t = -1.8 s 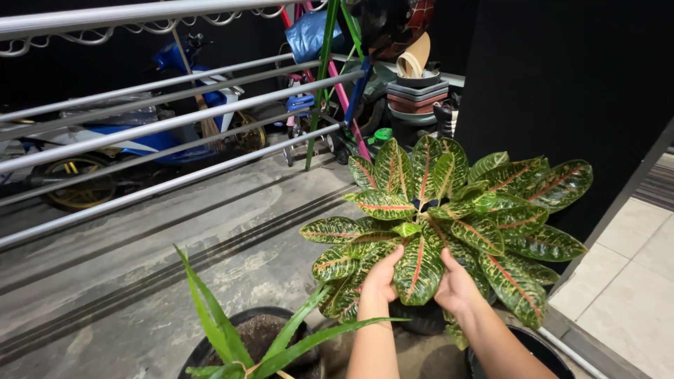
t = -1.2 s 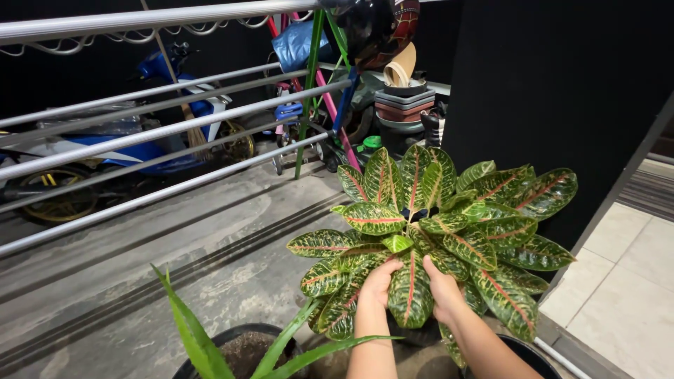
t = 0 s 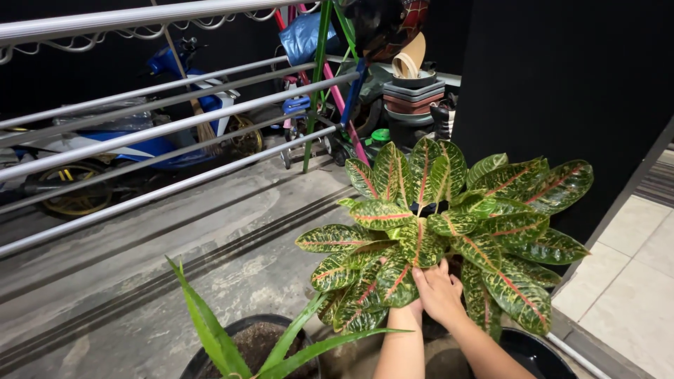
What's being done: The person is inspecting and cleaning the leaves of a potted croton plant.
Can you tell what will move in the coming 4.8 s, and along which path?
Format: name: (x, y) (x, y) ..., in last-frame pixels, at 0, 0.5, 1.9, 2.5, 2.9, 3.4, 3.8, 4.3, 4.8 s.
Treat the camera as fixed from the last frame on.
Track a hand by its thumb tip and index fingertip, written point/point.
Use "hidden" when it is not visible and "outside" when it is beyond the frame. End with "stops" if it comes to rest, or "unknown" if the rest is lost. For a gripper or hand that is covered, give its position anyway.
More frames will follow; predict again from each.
green croton leaf with red midrib: (399, 279) (406, 285) (408, 283) (403, 277) (400, 281) (400, 289) (400, 291) stops
left hand: (385, 247)/(409, 225) (387, 258)/(424, 254) (381, 250)/(406, 250) (380, 247)/(399, 240) (380, 249)/(414, 249) (363, 263)/(403, 258) (356, 276)/(395, 268) (391, 283)/(398, 277) (396, 296)/(391, 303)
right hand: (416, 272)/(414, 263) (420, 268)/(423, 264) (404, 243)/(413, 239) (395, 252)/(406, 241) (396, 250)/(409, 238) (398, 246)/(411, 244) stops

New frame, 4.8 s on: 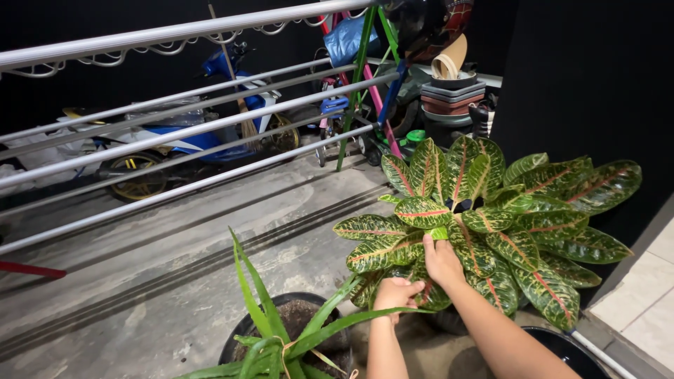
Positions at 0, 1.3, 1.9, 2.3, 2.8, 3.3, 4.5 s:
green croton leaf with red midrib: (427, 284) (433, 267) (418, 266) (424, 263) (417, 263) (404, 261) (394, 253)
left hand: (423, 285)/(418, 291) (406, 264)/(430, 262) (390, 257)/(417, 257) (383, 256)/(421, 251) (404, 262)/(406, 264) (377, 260)/(380, 266) (377, 279)/(382, 278)
right hand: (428, 235)/(440, 237) (429, 278)/(456, 269) (414, 279)/(425, 252) (412, 320)/(419, 273) (427, 276)/(425, 265) (439, 266)/(430, 264) (365, 278)/(375, 269)

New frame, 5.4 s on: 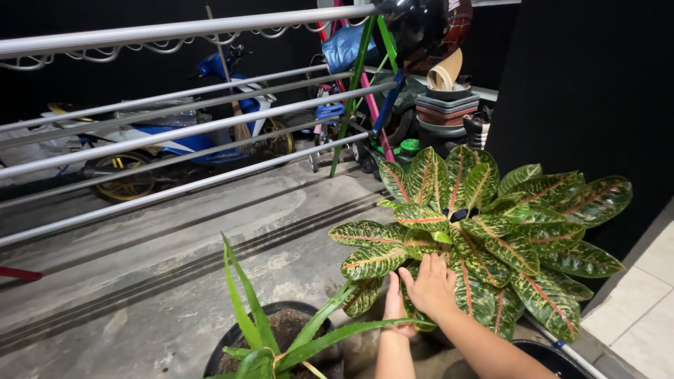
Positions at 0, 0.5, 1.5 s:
left hand: (391, 272)/(420, 271) (380, 275)/(410, 265) (374, 272)/(402, 259)
right hand: (403, 270)/(428, 253) (397, 288)/(404, 263) (410, 267)/(408, 255)

